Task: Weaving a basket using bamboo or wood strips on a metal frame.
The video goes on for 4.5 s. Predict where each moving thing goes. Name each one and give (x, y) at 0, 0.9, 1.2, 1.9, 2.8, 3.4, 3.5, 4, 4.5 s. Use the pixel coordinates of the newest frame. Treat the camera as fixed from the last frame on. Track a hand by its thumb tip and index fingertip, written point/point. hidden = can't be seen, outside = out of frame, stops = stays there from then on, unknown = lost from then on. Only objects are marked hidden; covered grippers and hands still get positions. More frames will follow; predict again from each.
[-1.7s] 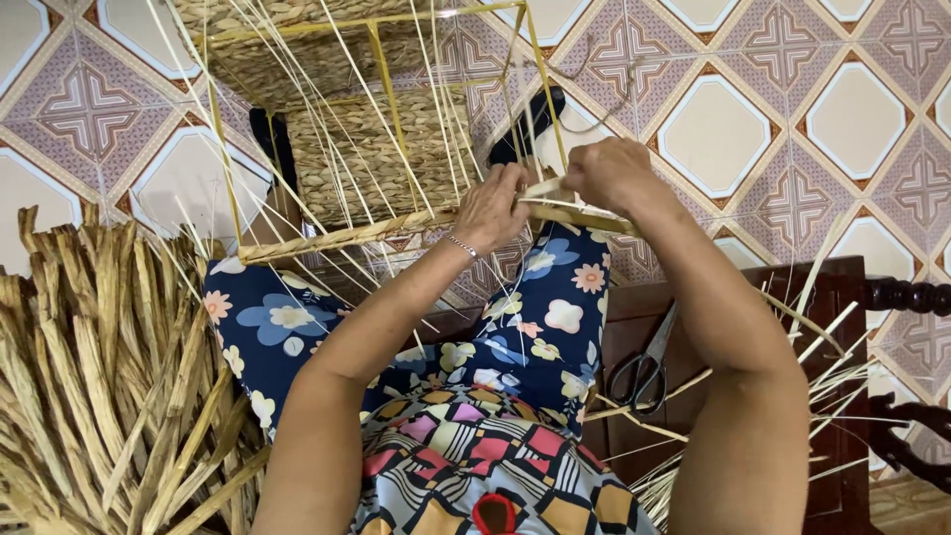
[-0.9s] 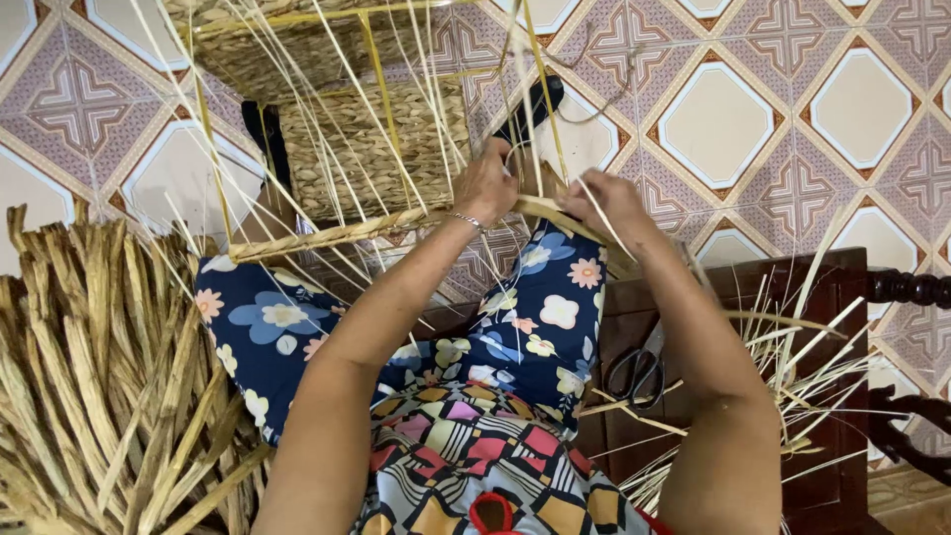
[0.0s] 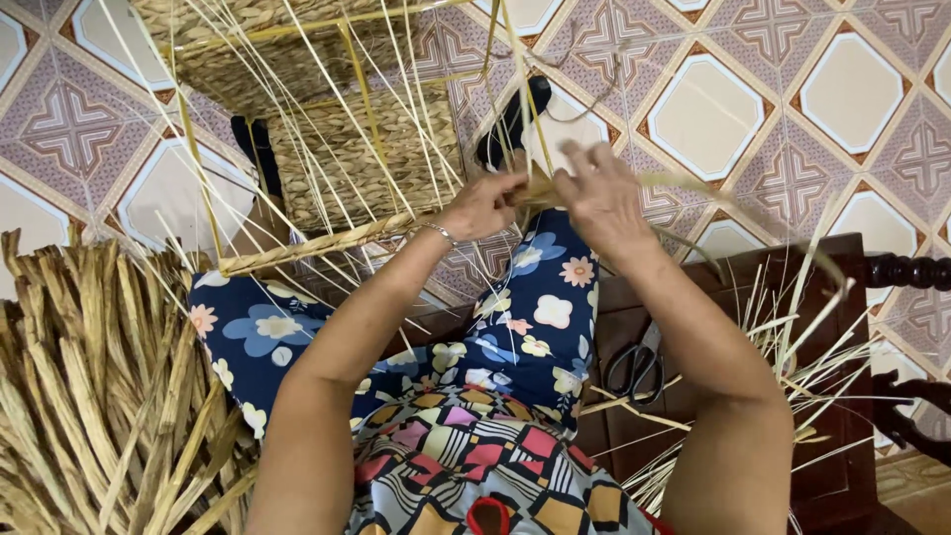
long dried weaving strand: (669, 181) (692, 224) (713, 272) (599, 196) (678, 305) (656, 297) (657, 294) (666, 293) (668, 289)
thin dried weaving strand: (676, 242) (584, 224) (616, 282) (557, 207) (536, 158) (562, 135) (563, 132) (554, 142) (605, 204)
left hand: (521, 211)/(528, 192) (529, 211)/(525, 204) (530, 187)/(522, 188) (543, 206)/(541, 194) (553, 199)/(534, 188) (552, 171)/(529, 174) (547, 175)/(530, 175) stops
right hand: (558, 184)/(565, 183) (541, 193)/(553, 189) (537, 198)/(560, 203) (594, 197)/(600, 189) (548, 139)/(537, 147) (618, 146)/(607, 160) (617, 143)/(605, 158) (593, 150)/(584, 162) (663, 195)/(649, 186)

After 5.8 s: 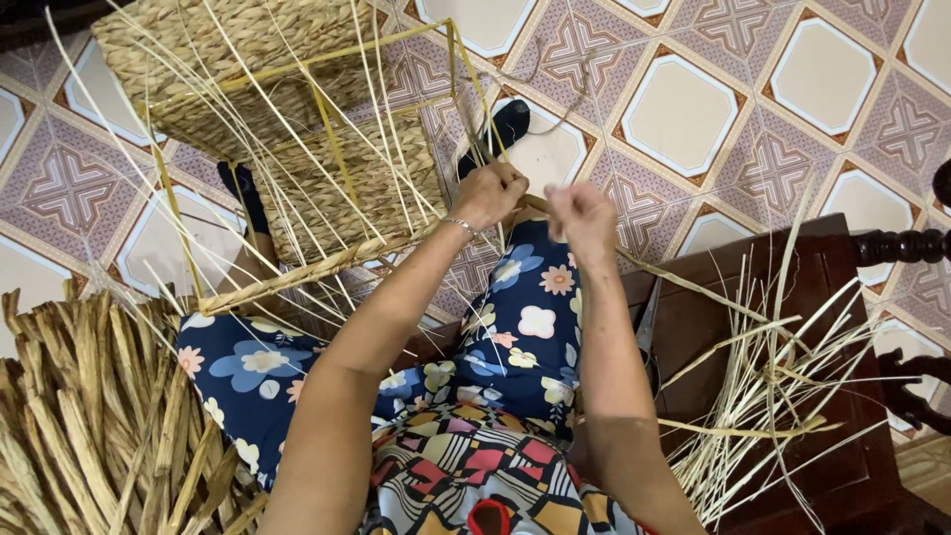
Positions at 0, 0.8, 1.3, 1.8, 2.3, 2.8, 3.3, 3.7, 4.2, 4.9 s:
long dried weaving strand: (661, 273) (635, 166) (421, 179) (432, 178) (452, 151) (403, 180) (347, 252) (377, 180) (497, 195) (443, 265)
thin dried weaving strand: (473, 134) (414, 271) (503, 157) (488, 219) (443, 290) (420, 276) (376, 247) (398, 225) (307, 270) (324, 262)
left hand: (526, 188)/(520, 189) (521, 196)/(520, 195) (512, 199)/(513, 199) (494, 171)/(460, 142) (449, 232)/(438, 215) (358, 247)/(347, 235) (202, 269)/(228, 270) (250, 207)/(327, 224) (487, 200)/(482, 198) (444, 222)/(434, 220)
right hand: (540, 195)/(546, 196) (525, 171)/(528, 174) (518, 166)/(511, 174) (513, 170)/(503, 175) (515, 169)/(512, 170) (524, 176)/(521, 175) (515, 180)/(512, 168) (501, 203)/(497, 192) (509, 202)/(504, 197) (486, 202)/(489, 204)

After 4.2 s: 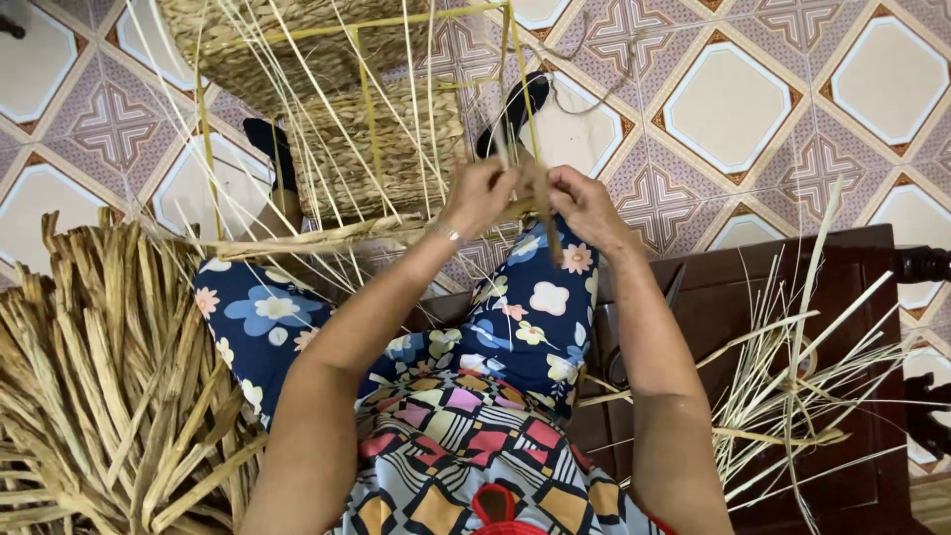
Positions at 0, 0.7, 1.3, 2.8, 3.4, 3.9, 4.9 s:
long dried weaving strand: (532, 186) (469, 252) (474, 232) (415, 244) (470, 232) (340, 243) (341, 295)
thin dried weaving strand: (334, 238) (352, 232) (354, 230) (267, 213) (346, 240) (459, 219) (386, 204)
left hand: (522, 190)/(517, 187) (475, 207)/(466, 204) (452, 235)/(458, 232) (458, 158)/(430, 105) (450, 240)/(447, 236) (437, 235)/(435, 227) (480, 237)/(491, 237)
right hand: (544, 194)/(539, 189) (520, 191)/(523, 194) (516, 194)/(506, 180) (510, 210)/(503, 200) (509, 182)/(518, 193) (498, 195)/(487, 185) (486, 198)/(481, 194)

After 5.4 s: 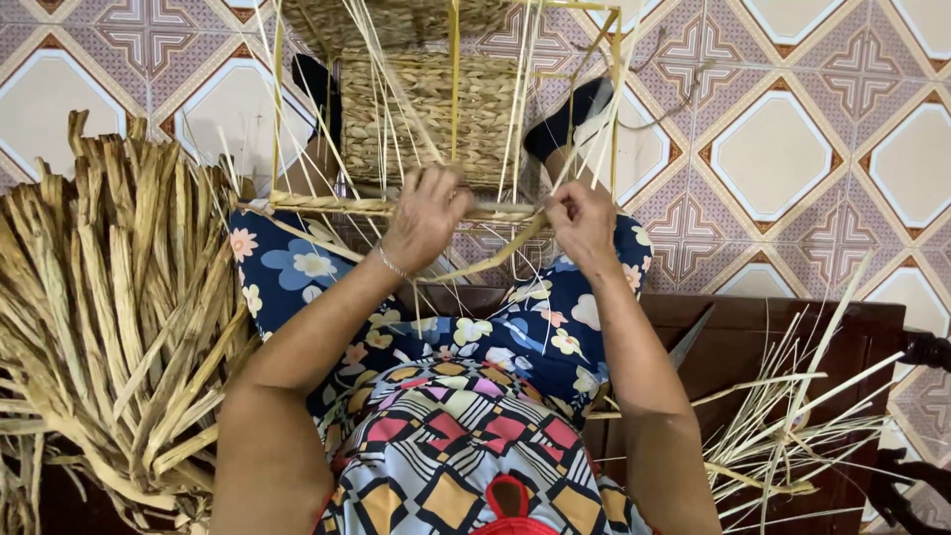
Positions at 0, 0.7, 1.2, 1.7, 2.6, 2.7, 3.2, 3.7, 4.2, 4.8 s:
yellow metal basket frame with strips: (446, 107) (446, 107) (448, 99) (447, 104) (473, 128) stops
long dried weaving strand: (453, 272) (433, 274) (428, 269) (431, 271) (445, 277) stops
thin dried weaving strand: (364, 204) (418, 202) (423, 204) (426, 206) hidden hidden hidden hidden hidden hidden
thick dried stalk: hidden hidden hidden hidden (266, 125) (277, 141) (239, 257) (261, 222) (339, 98) (330, 23)
bundle of dried stalks: (126, 315) (126, 315) (126, 315) (126, 315) (126, 315) (126, 315) (126, 315) (181, 382) (134, 395) (135, 360)
left hand: (462, 199)/(461, 199) (179, 216)/(140, 207) (145, 253)/(133, 258) (163, 160)/(162, 161) (275, 129)/(276, 122) (292, 133)/(293, 128) (225, 419)/(120, 341) (261, 487)/(152, 463) (121, 450)/outside (50, 442)/(14, 435)
right hand: (548, 199)/(546, 202) (547, 193)/(550, 189) (547, 192)/(553, 186) (547, 196)/(553, 194) (479, 181)/(479, 157) (419, 191)/(413, 155) (248, 156)/(259, 162) (248, 75)/(264, 88) outside unknown

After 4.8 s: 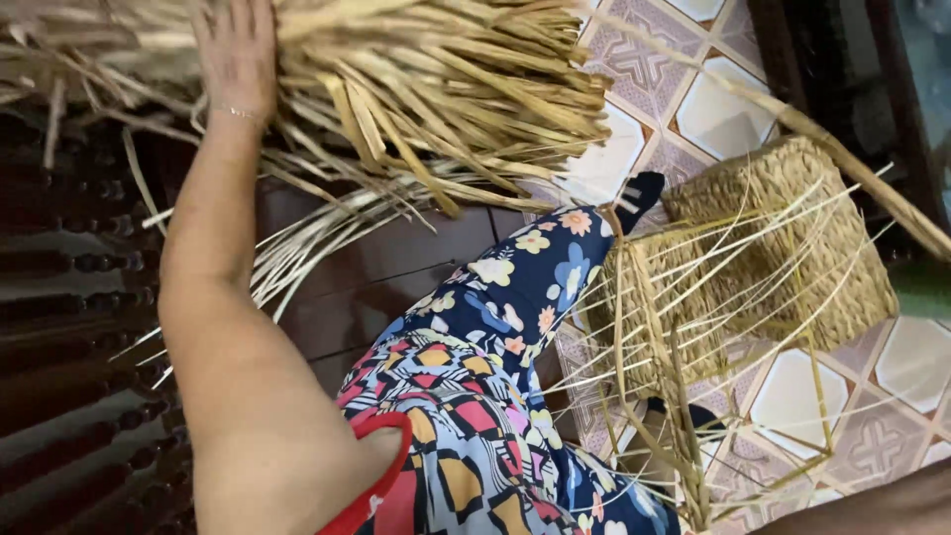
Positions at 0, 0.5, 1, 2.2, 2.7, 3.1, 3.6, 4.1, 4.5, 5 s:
yellow metal basket frame with strips: (721, 349) (721, 349) (721, 349) (747, 302) (748, 298) (734, 294) (745, 302) stops
long dried weaving strand: (621, 372) hidden hidden (600, 281) (661, 229) (783, 327) (754, 285) (768, 239) (597, 290) (615, 261)
thick dried stalk: (772, 187) (904, 192) (713, 300) (673, 284) (671, 262) (652, 275) (623, 312) (654, 357) (611, 311) (627, 299)
bundle of dried stalks: (342, 74) (376, 54) stops
left hand: (244, 35)/outside (513, 79)/(539, 46) (774, 407)/(778, 398) (711, 429)/(719, 414) (735, 347)/(721, 338) (692, 370)/(691, 367) (737, 384)/(731, 400) (770, 416)/(827, 398) (662, 363)/(664, 364) (660, 354)/(662, 351)

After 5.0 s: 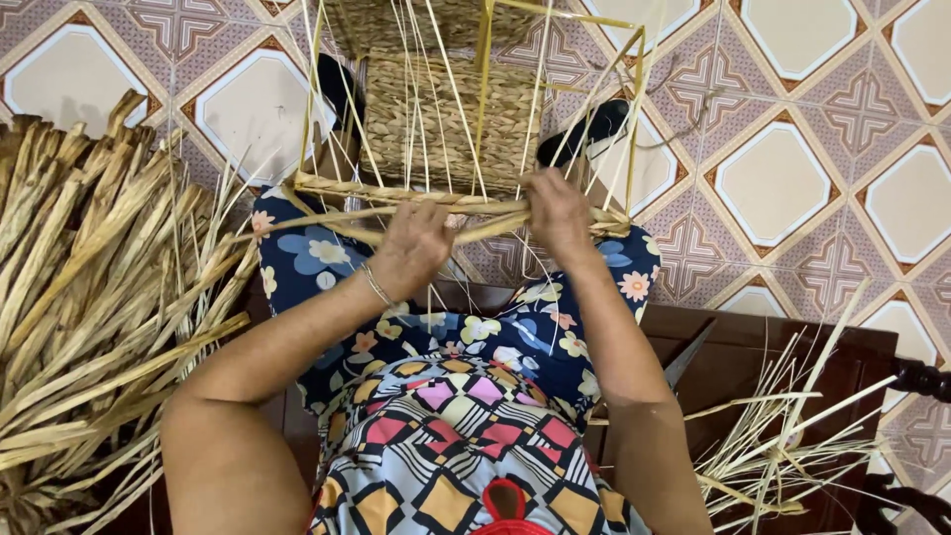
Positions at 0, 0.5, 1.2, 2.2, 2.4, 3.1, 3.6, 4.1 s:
long dried weaving strand: (349, 217) (304, 142) (392, 164) (470, 234) (365, 237) (437, 252) hidden hidden
thick dried stalk: (371, 238) (364, 158) (420, 113) (369, 186) (364, 215) (380, 206) (365, 198) (366, 143)
left hand: (445, 233)/(444, 229) (440, 164)/(453, 145) (514, 176)/(512, 166) (464, 214)/(466, 176) (455, 224)/(454, 216) (292, 132)/(280, 103) (442, 213)/(443, 210) (479, 190)/(466, 195)
right hand: (535, 193)/(521, 182) (523, 208)/(518, 197) (534, 203)/(529, 200) (509, 197)/(511, 196) (516, 186)/(519, 194) (518, 184)/(522, 177) (501, 200)/(492, 189) (506, 203)/(505, 203)

